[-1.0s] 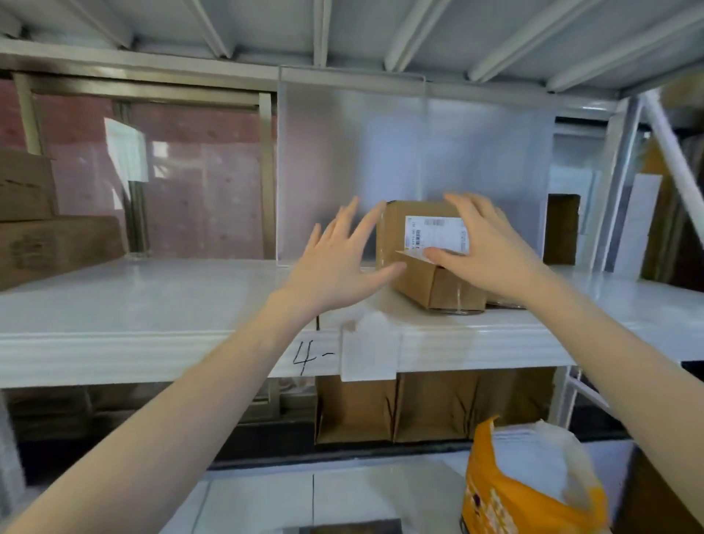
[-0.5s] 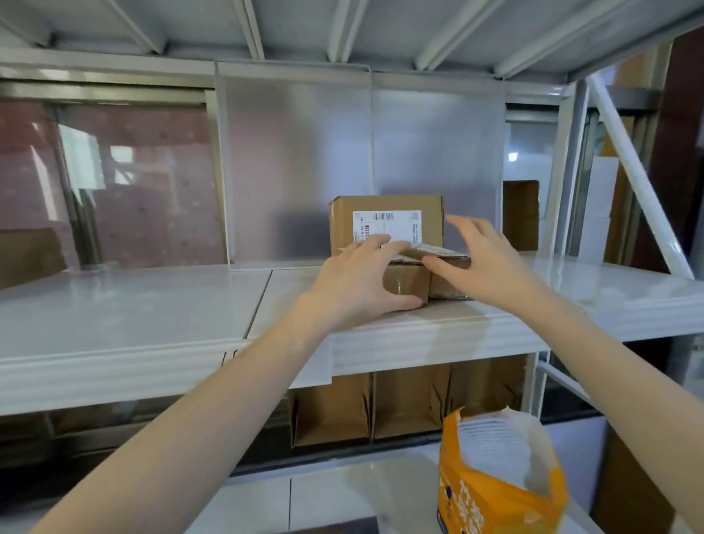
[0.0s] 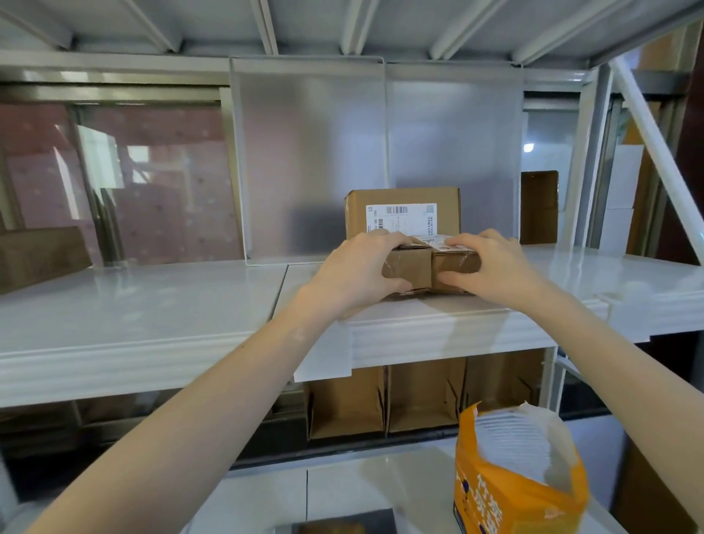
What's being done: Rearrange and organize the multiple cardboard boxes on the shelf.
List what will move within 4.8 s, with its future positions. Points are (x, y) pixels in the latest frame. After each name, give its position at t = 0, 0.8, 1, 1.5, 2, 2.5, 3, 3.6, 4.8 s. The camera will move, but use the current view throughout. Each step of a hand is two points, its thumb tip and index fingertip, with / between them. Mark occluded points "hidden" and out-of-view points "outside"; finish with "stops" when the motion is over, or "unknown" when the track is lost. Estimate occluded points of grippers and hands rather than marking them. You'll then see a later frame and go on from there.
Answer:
small cardboard box with white label: (407, 266) (332, 238) (311, 243) (358, 244) (379, 236) (349, 225) (173, 229) (19, 260) (52, 284)
small cardboard box with white label: (453, 266) (431, 268) (436, 263) (427, 264) (441, 264) (428, 241) (259, 203) (88, 218) (11, 246)
left hand: (411, 284)/(414, 240) (320, 262)/(321, 210) (293, 266)/(295, 213) (358, 268)/(361, 216) (392, 254)/(399, 210) (361, 251)/(366, 204) (149, 257)/(143, 202) outside outside
right hand: (437, 272)/(442, 241) (380, 254)/(420, 224) (375, 266)/(406, 223) (423, 271)/(445, 207) (433, 272)/(455, 209) (438, 244)/(454, 201) (242, 212)/(278, 169) (27, 227)/(82, 186) outside

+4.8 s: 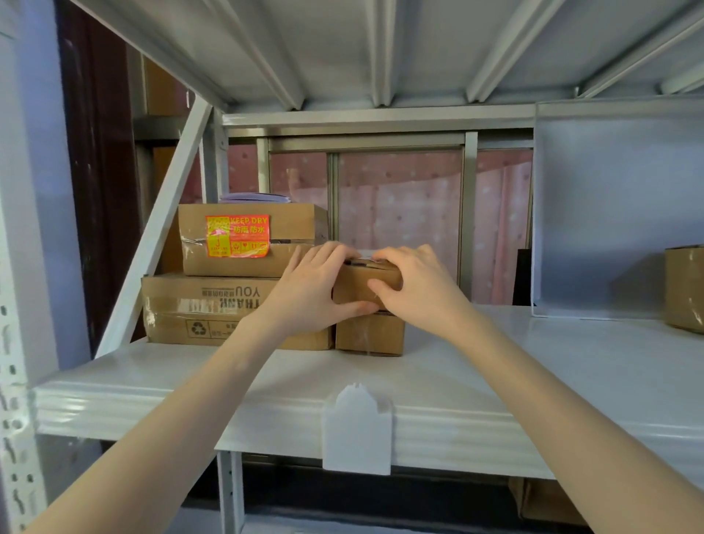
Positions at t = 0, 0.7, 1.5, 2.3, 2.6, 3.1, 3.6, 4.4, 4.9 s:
small cardboard box with white label: (366, 283) (380, 283) (395, 282) stops
larger cardboard box with shipping label: (686, 288) (686, 288) (686, 288) outside outside (610, 239) (465, 253) (437, 298) (401, 299)
left hand: (379, 303)/(357, 257) (535, 289)/(499, 193) outside outside outside outside (466, 255)/(446, 201) (430, 283)/(424, 227) (424, 250)/(425, 246)
right hand: (370, 277)/(370, 254) (509, 254)/(515, 192) outside outside outside outside (511, 266)/(493, 186) (521, 267)/(456, 240) (466, 260)/(438, 226)

